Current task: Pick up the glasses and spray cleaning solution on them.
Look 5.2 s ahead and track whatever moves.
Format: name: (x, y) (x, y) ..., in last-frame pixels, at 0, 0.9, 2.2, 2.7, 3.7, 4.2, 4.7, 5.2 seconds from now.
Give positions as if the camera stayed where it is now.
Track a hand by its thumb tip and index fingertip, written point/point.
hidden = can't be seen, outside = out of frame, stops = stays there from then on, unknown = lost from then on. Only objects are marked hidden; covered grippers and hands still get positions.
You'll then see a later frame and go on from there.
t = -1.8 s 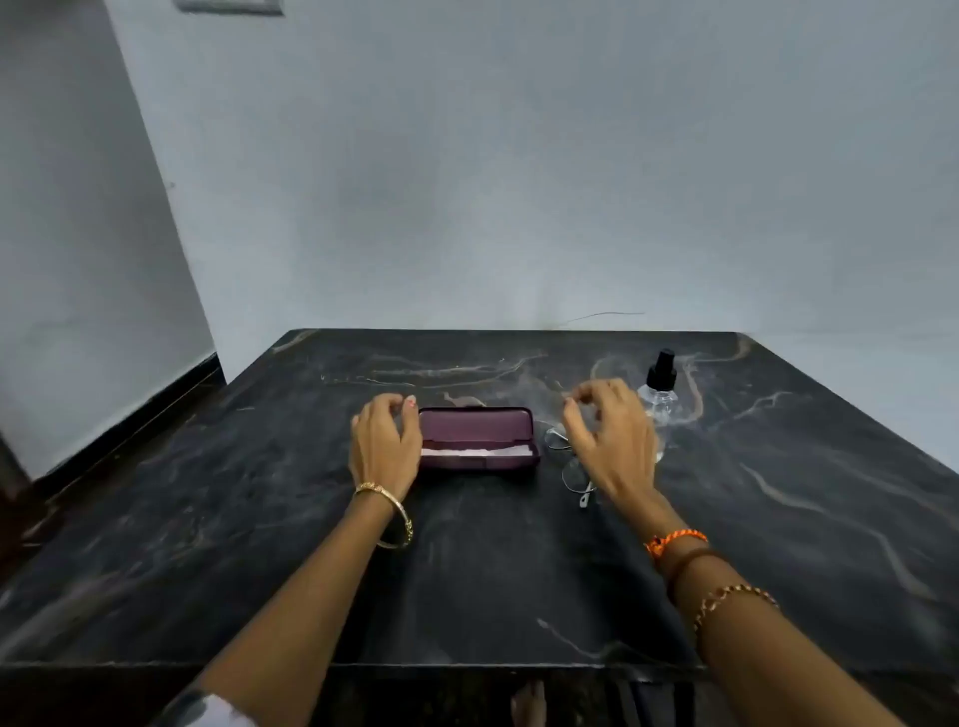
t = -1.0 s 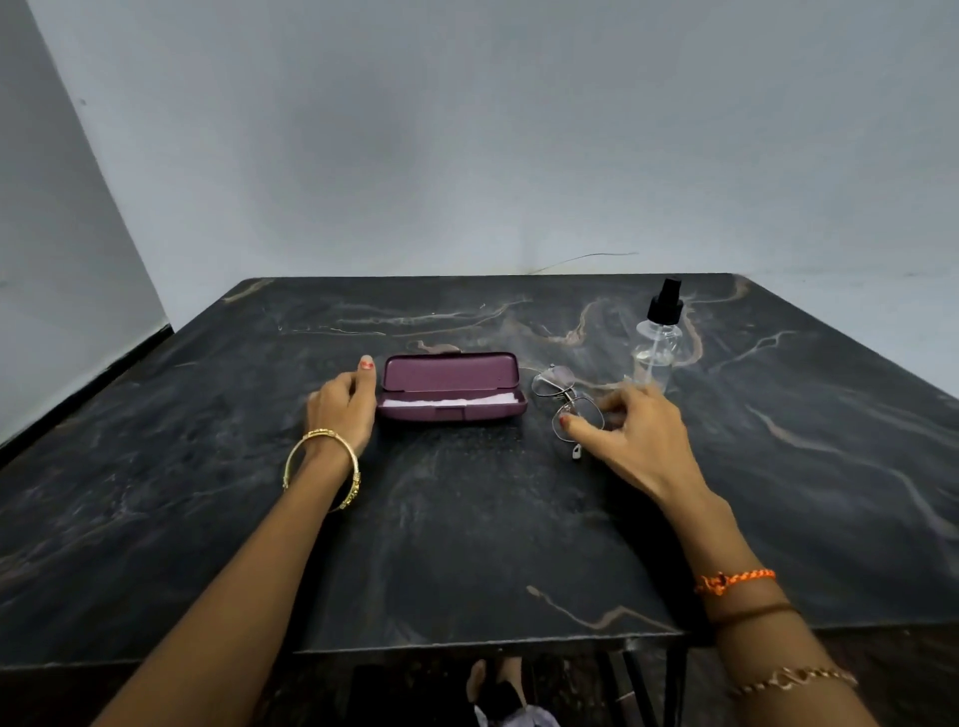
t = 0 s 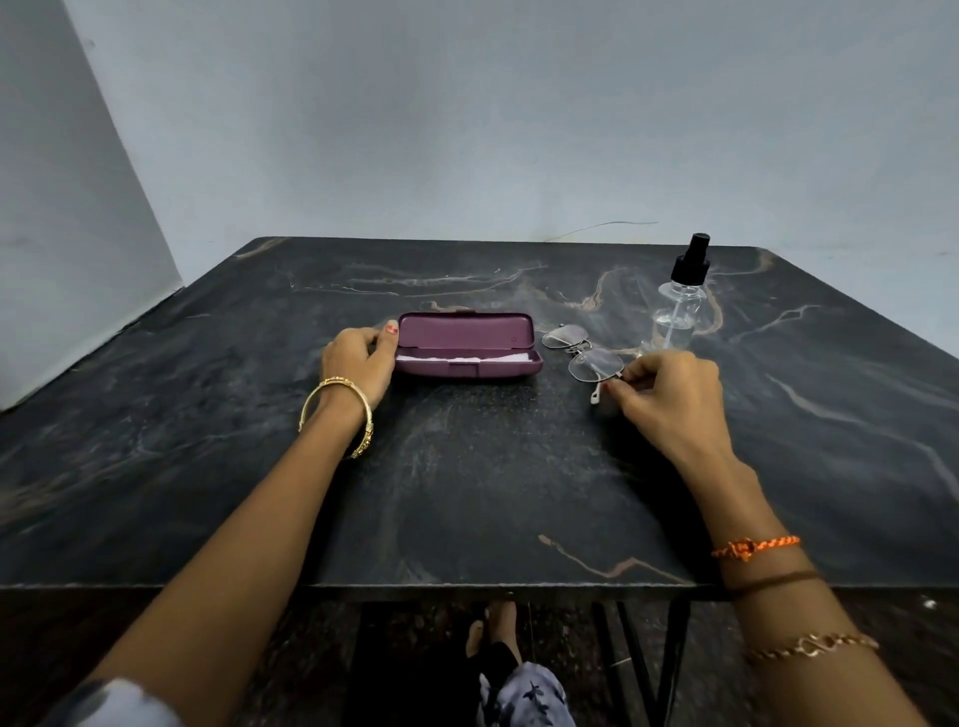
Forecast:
wire-rimmed glasses: (581, 351) (506, 243) (549, 245) (543, 249) (524, 247) (553, 227) (575, 236) (577, 254)
clear spray bottle with black nozzle: (680, 300) (680, 300) (680, 300) (680, 300) (671, 295) (658, 284) (634, 296) (632, 294)
left hand: (391, 317)/(398, 348) (425, 224)/(452, 223) (472, 229)/(475, 229) (473, 238)/(477, 236) (446, 248)/(460, 243) (483, 213)/(491, 213) (510, 222)/(514, 230) (515, 232)/(516, 237)
right hand: (610, 379)/(615, 392) (569, 257)/(572, 247) (619, 242)/(622, 225) (621, 245)/(620, 224) (641, 284)/(694, 226) (630, 286)/(684, 203) (612, 296)/(634, 226) (605, 297)/(631, 224)

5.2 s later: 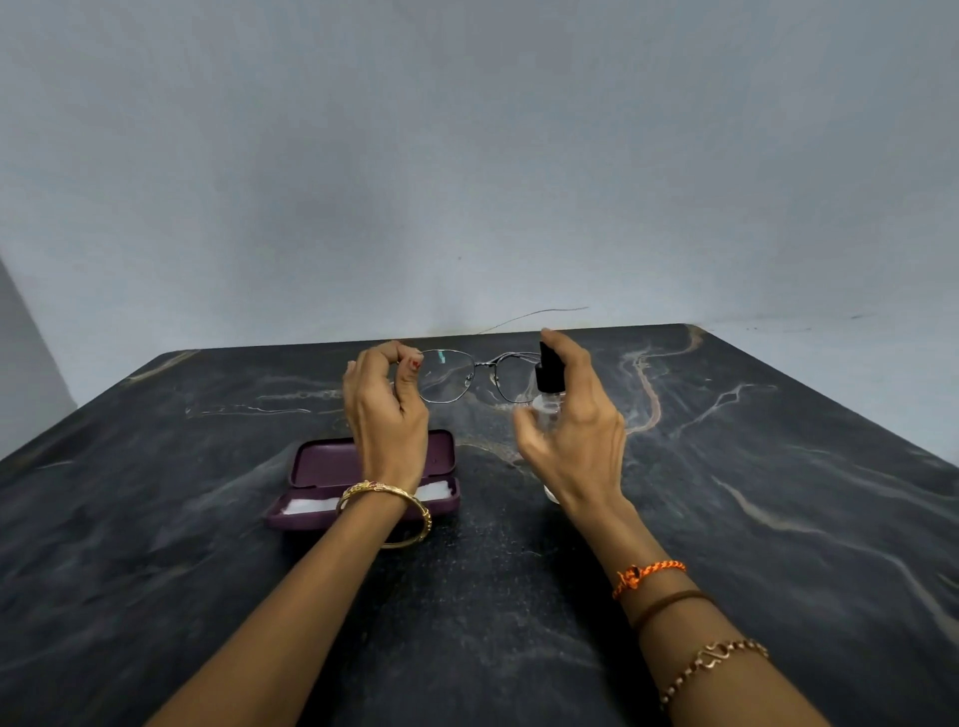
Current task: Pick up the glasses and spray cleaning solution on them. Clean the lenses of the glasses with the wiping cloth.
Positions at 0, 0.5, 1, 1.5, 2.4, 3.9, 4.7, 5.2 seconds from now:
wire-rimmed glasses: (482, 372) (469, 355) (470, 357) (479, 360) (469, 355) (284, 369) (323, 384) (321, 382)
clear spray bottle with black nozzle: (548, 411) (551, 410) (556, 412) (531, 418) (571, 409) (580, 411) stops
white wiping cloth: (321, 504) (321, 504) (321, 504) (321, 504) (321, 504) (321, 504) (324, 531) (343, 499)
left hand: (412, 350)/(418, 354) (400, 345)/(404, 353) (401, 346)/(405, 353) (410, 351)/(415, 358) (397, 347)/(402, 354) (187, 372)/(200, 367) (229, 374)/(243, 377) (225, 375)/(238, 375)
right hand: (524, 411)/(539, 333) (528, 409)/(543, 340) (532, 406)/(550, 338) (504, 415)/(520, 335) (544, 403)/(587, 343) (420, 460)/(426, 462) (445, 491)/(433, 505) (427, 456)/(421, 460)

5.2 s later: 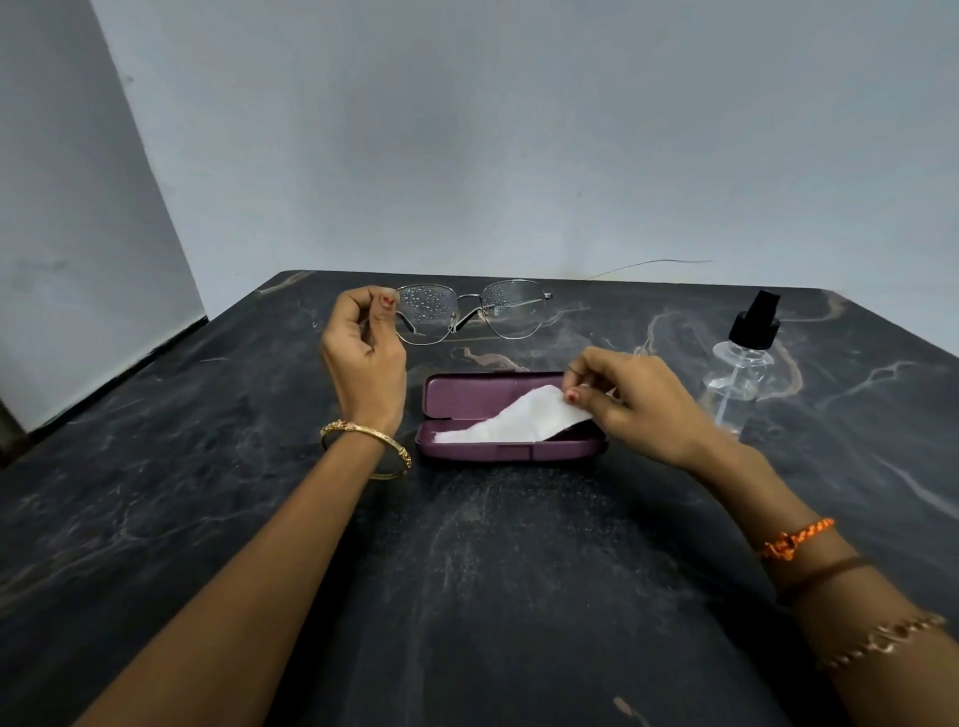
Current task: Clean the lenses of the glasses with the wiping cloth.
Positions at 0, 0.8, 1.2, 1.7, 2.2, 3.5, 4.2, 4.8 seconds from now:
wire-rimmed glasses: (469, 306) (505, 312) (534, 323) (540, 311) (563, 324) (550, 322) stops
white wiping cloth: (523, 418) (622, 318) (638, 304) (651, 302) (639, 323) (614, 320) (621, 332) (641, 299)
left hand: (385, 289)/(393, 291) (422, 298)/(429, 302) (460, 306)/(467, 311) (459, 302)/(468, 304) (484, 314)/(494, 318) (467, 302)/(478, 301) stops
right hand: (565, 392)/(562, 395) (643, 304)/(654, 289) (633, 299)/(644, 283) (659, 288)/(671, 277) (638, 295)/(653, 281) (587, 334)/(580, 312) (584, 351)/(587, 318) (620, 310)/(601, 308)

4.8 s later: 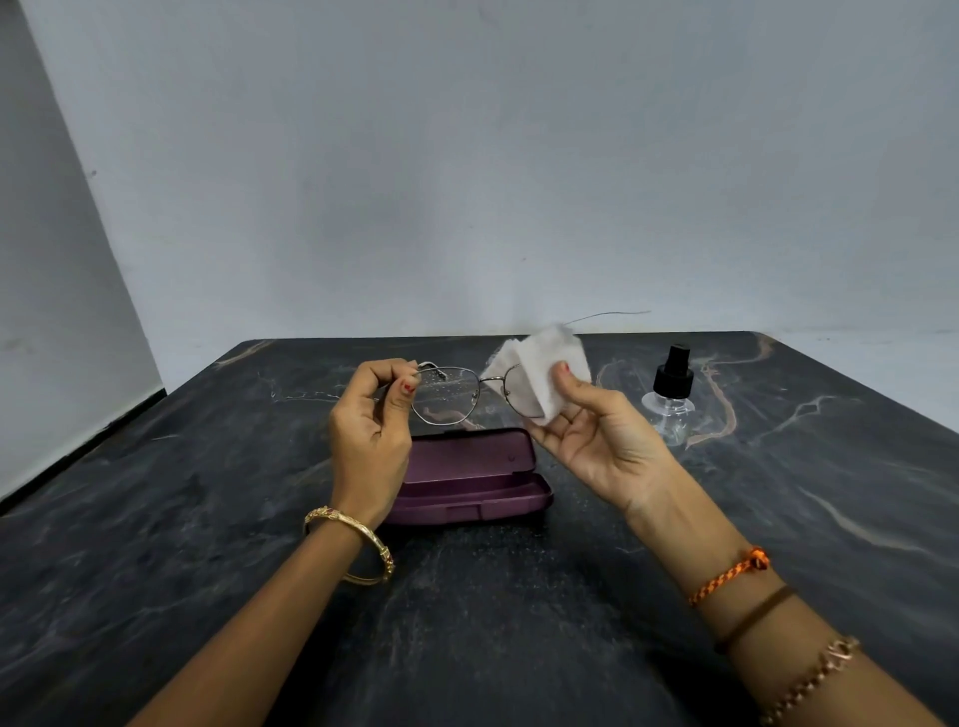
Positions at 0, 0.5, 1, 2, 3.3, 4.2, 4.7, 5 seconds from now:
wire-rimmed glasses: (490, 387) (484, 390) (498, 383) (500, 381) (510, 390) (502, 391) (517, 385) (493, 390)
white wiping cloth: (544, 369) (521, 402) (555, 362) (557, 359) (557, 369) (553, 379) (577, 369) (544, 386)
left hand: (412, 374)/(419, 372) (411, 372)/(419, 368) (418, 377)/(427, 371) (423, 379)/(429, 376) (441, 386)/(450, 369) (437, 380)/(449, 365) stops
right hand: (549, 370)/(535, 368) (520, 399)/(506, 394) (569, 357)/(549, 351) (564, 360)/(547, 351) (554, 365)/(548, 349) (540, 378)/(544, 361) (570, 357)/(573, 355) (528, 386)/(536, 366)

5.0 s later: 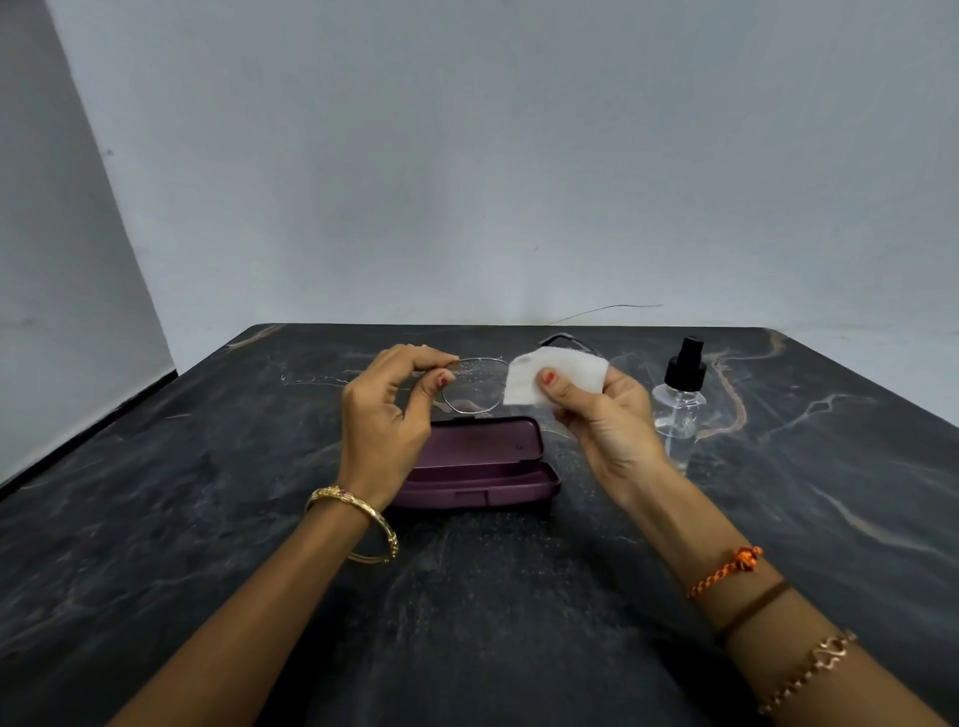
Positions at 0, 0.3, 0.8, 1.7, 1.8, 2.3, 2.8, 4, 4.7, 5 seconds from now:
wire-rimmed glasses: (503, 378) (509, 362) (507, 379) (515, 367) (514, 362) (532, 379) (522, 374) (510, 338) (556, 344) (563, 361)
white wiping cloth: (554, 375) (571, 364) (556, 372) (570, 371) (576, 367) (590, 354) (576, 363) (541, 384) (535, 387) (522, 394)
left hand: (445, 367)/(456, 347) (431, 352)/(439, 333) (445, 368)/(453, 351) (438, 358)/(447, 332) (432, 355)/(441, 332) (467, 385)/(477, 365) (454, 373)/(465, 354) (451, 368)/(454, 362) (494, 392)/(500, 372) (480, 388)/(488, 363)
right hand: (539, 374)/(547, 355) (561, 355)/(557, 347) (543, 367)/(548, 354) (562, 361)/(549, 362) (565, 356)/(556, 362) (576, 343)/(586, 330) (566, 362)/(563, 360) (558, 367)/(530, 369) (527, 371)/(509, 369) (507, 387)/(498, 364)

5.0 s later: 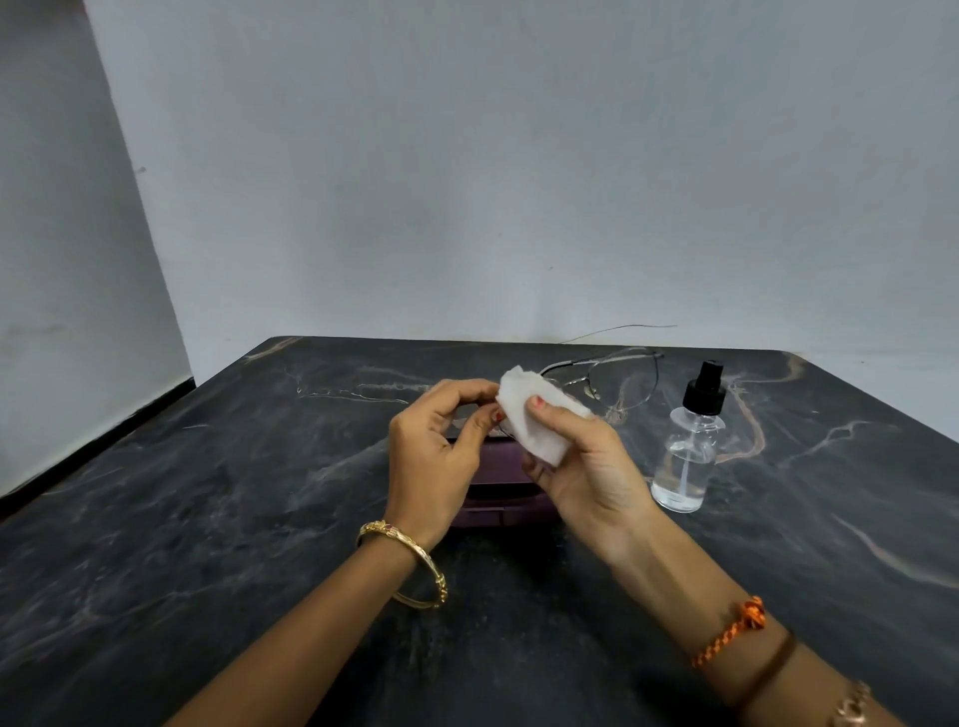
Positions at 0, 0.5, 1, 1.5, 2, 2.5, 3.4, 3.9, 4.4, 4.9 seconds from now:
wire-rimmed glasses: (581, 382) (593, 379) (591, 383) (589, 381) (599, 380) (584, 383) (589, 386) (600, 386) (587, 376) (615, 397)
left hand: (497, 407)/(507, 383) (512, 408)/(515, 387) (508, 409)/(511, 377) (501, 412)/(510, 388) (507, 409)/(517, 387) (493, 394)/(497, 363) (502, 401)/(509, 371) (513, 413)/(516, 388) (503, 397)/(506, 366) (518, 414)/(531, 389)
right hand: (526, 407)/(516, 383) (548, 390)/(535, 377) (541, 415)/(532, 383) (535, 403)/(529, 386) (544, 404)/(530, 378) (530, 422)/(545, 399) (530, 419)/(542, 400) (545, 391)/(532, 376) (532, 409)/(552, 403) (540, 398)/(530, 379)

